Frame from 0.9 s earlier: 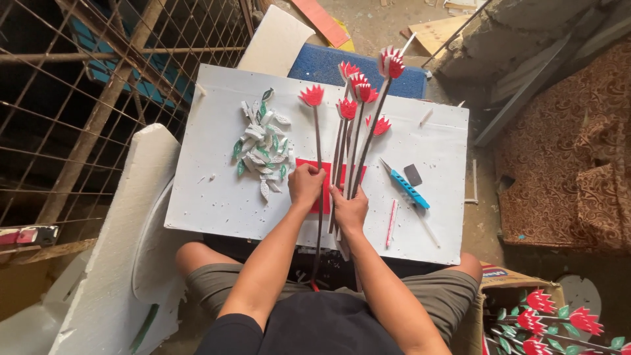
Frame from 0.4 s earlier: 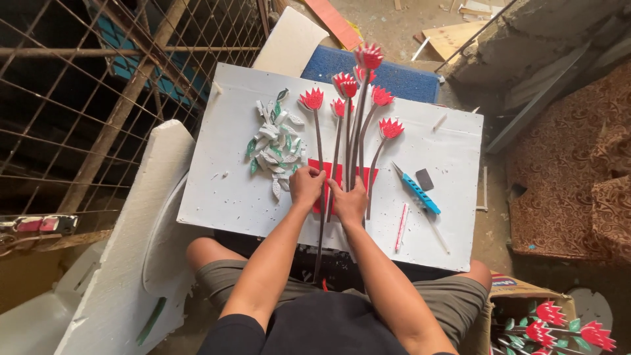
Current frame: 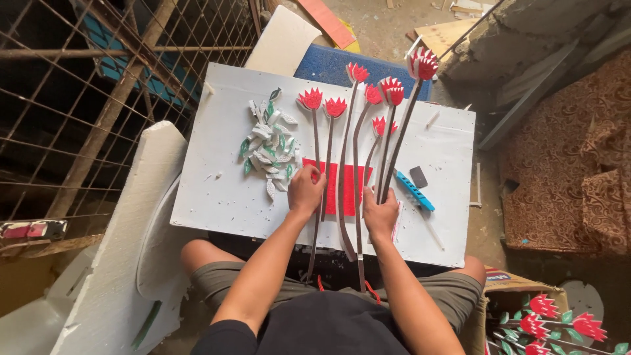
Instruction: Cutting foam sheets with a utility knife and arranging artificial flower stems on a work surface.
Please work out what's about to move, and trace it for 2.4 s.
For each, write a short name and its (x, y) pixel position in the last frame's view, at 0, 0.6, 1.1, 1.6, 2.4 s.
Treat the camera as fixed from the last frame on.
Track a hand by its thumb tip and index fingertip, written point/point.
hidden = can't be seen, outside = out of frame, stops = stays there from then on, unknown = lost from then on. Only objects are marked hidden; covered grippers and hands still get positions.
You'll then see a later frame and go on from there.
bunch of red foam flower stems: (390, 148) (393, 149) (389, 150) (370, 149) (331, 153)
left hand: (324, 176)/(318, 177) (330, 172)/(326, 178) (323, 177)/(313, 173) (351, 187)/(349, 180) (333, 186)/(327, 176)
right hand: (364, 187)/(370, 192) (374, 195)/(372, 200) (368, 198)/(366, 198) (353, 199)/(358, 195) (328, 219)/(330, 214)

